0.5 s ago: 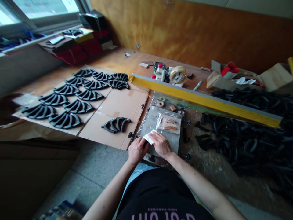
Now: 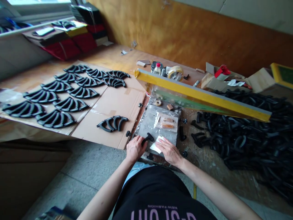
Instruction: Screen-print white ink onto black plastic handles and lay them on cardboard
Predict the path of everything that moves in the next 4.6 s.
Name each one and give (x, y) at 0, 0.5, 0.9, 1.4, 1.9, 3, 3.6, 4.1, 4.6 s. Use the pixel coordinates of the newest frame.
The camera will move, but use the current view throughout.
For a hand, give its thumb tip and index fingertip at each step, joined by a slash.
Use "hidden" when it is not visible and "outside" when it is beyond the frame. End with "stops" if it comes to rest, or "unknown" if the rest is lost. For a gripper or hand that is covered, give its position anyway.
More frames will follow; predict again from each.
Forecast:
white tissue: (157, 145) (153, 138) (158, 138) (194, 141) (187, 135) (158, 127) (159, 127) (160, 127) (156, 139)
black plastic handle: (147, 139) (144, 142) (146, 139) (166, 139) (172, 138) hidden hidden hidden hidden
left hand: (146, 141)/(144, 141) (146, 141)/(144, 141) (146, 141)/(144, 141) (166, 141)/(163, 142) (181, 139)/(179, 132) (155, 125)/(155, 128) (156, 126)/(156, 128) (157, 126)/(156, 128) (156, 135)/(155, 136)
right hand: (162, 148)/(154, 144) (150, 136)/(153, 135) (154, 137)/(159, 137) (193, 139)/(194, 137) (188, 135)/(189, 132) (157, 126)/(160, 125) (161, 125)/(163, 124) (162, 126)/(163, 125) (177, 132)/(177, 131)

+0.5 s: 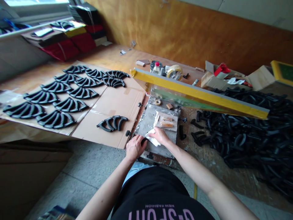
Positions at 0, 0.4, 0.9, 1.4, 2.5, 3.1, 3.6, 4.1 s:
white tissue: (153, 137) (158, 137) (194, 140) (186, 134) (157, 127) (159, 126) (160, 127) (156, 138)
black plastic handle: (144, 141) (146, 138) (166, 138) (172, 137) hidden hidden hidden hidden
left hand: (146, 141)/(144, 141) (146, 141)/(144, 141) (165, 140)/(163, 141) (180, 137)/(178, 131) (154, 125)/(154, 127) (155, 125)/(156, 127) (156, 126)/(156, 127) (156, 134)/(155, 135)
right hand: (149, 135)/(153, 134) (154, 136)/(158, 136) (193, 138)/(194, 136) (187, 134)/(188, 130) (156, 125)/(160, 124) (161, 124)/(162, 123) (161, 125)/(162, 124) (177, 131)/(176, 130)

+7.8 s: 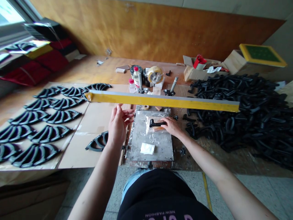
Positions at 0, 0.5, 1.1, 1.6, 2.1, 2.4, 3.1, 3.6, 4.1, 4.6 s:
screen-printing frame with green mesh: (160, 101) (181, 98) stops
black plastic handle: (157, 123) (144, 131) (136, 140) (110, 150) (87, 157) (85, 150) (81, 145) (82, 142) (83, 133) (76, 108)
fan-shaped bunch of black handles: (98, 142) (98, 142) (98, 142) (98, 142) (97, 142) (95, 140) (89, 137) (87, 135) (85, 126) (82, 103)
left hand: (121, 107)/(127, 106) (147, 135)/(148, 140) (139, 145)/(139, 148) (112, 152)/(115, 154) (90, 155)/(92, 161) (89, 149)/(91, 154) (97, 144)/(99, 140) (105, 142)/(101, 138) (103, 136)/(101, 131) (97, 109)/(93, 108)
right hand: (162, 125)/(160, 121) (151, 143)/(148, 141) (143, 152)/(139, 151) (120, 158)/(117, 155) (109, 144)/(109, 138) (107, 144)/(107, 137) (102, 142)/(101, 139) (106, 140)/(104, 138) (102, 136)/(100, 133) (98, 124)/(94, 120)

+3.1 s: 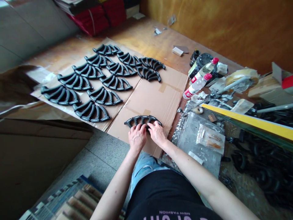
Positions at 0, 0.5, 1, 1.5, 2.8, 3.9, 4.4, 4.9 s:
white tissue: (195, 158) (195, 158) (195, 158) hidden (206, 164) hidden hidden (204, 163)
black plastic handle: (131, 123) (131, 120) (133, 110) (132, 81) hidden hidden hidden hidden
fan-shaped bunch of black handles: (146, 122) (145, 120) (146, 110) (145, 80) (183, 87) stops
loose handful of black handles: hidden hidden hidden hidden hidden (262, 127) (247, 129) (247, 147)
left hand: (145, 129)/(146, 125) (152, 130)/(147, 123) (150, 122)/(147, 116) (149, 90)/(144, 86) (167, 127)/(160, 120) unknown
right hand: (149, 129)/(147, 124) (153, 129)/(150, 125) (152, 124)/(150, 119) (154, 111)/(152, 104) (216, 169)/(216, 166) (258, 121)/(260, 120) (247, 124)/(247, 125) (245, 144)/(244, 142)

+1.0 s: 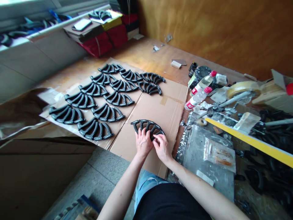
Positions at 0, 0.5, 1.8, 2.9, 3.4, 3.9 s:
white tissue: (205, 178) hidden (215, 184) hidden hidden (214, 183)
black plastic handle: (136, 126) (134, 97) hidden hidden hidden hidden
fan-shaped bunch of black handles: (149, 127) (146, 96) (185, 104) stops
loose handful of black handles: hidden hidden hidden (274, 137) (257, 139) (261, 160)
left hand: (153, 137)/(150, 131) (151, 104)/(146, 100) (171, 142)/(163, 134) unknown
right hand: (155, 140)/(153, 135) (157, 126)/(154, 120) (229, 192)/(229, 189) (268, 131)/(270, 129) (257, 134)/(256, 134) (259, 157)/(257, 154)

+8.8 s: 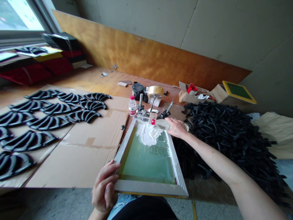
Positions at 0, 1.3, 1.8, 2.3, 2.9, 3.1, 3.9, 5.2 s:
screen-printing frame with green mesh: (149, 156) hidden hidden hidden (144, 160) (143, 159) (143, 159) (141, 158)
small wooden squeegee: (152, 118) (152, 118) (152, 118) (152, 118) (152, 125) (144, 124) (153, 127) (153, 132)
red-capped bottle of yellowish solvent: (163, 125) (174, 104) (165, 100) stops
right hand: (167, 129)/(165, 119) (171, 105)/(175, 101) (161, 101)/(166, 99) (183, 101)/(184, 97) (152, 127)/(152, 128) (147, 125)/(145, 126) (155, 128)/(154, 129) (154, 135)/(155, 134)

